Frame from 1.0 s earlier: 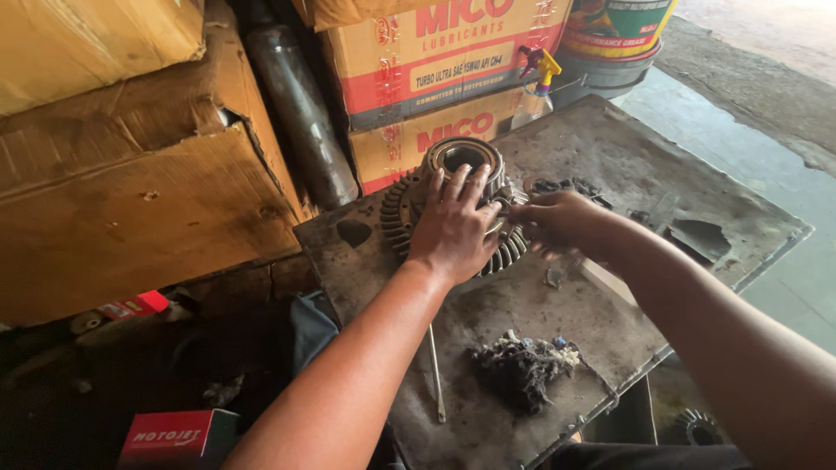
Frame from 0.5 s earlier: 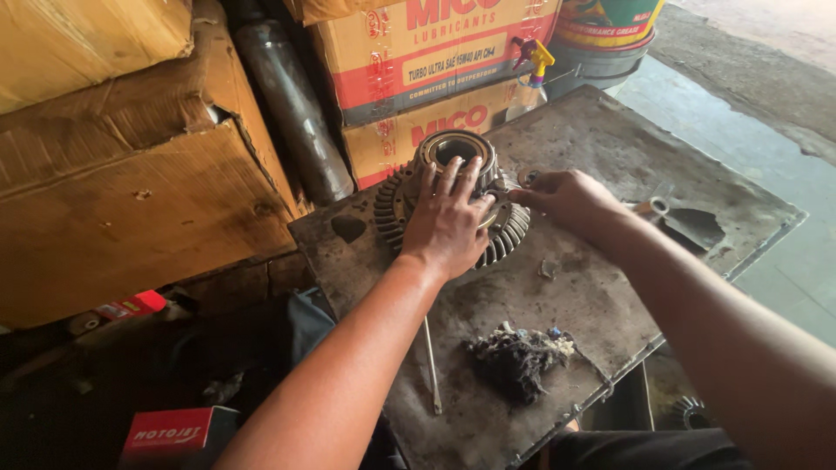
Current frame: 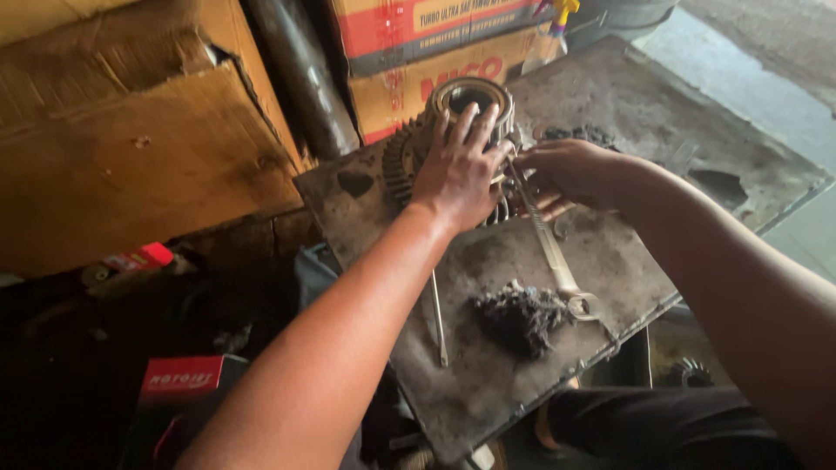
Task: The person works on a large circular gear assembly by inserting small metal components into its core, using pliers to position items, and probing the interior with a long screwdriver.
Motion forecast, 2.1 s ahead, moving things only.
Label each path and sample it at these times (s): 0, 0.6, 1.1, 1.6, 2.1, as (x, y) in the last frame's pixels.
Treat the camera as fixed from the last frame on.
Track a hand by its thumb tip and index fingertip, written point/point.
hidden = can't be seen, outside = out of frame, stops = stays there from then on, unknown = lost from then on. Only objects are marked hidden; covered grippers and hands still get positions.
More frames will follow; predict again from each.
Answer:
long silver combination wrench: (546, 238) (615, 155) (573, 232) (542, 237) (598, 160)
right hand: (523, 156)/(509, 167) (534, 145)/(547, 148) (517, 162)/(512, 176) (514, 154)/(508, 172) (532, 150)/(541, 157)

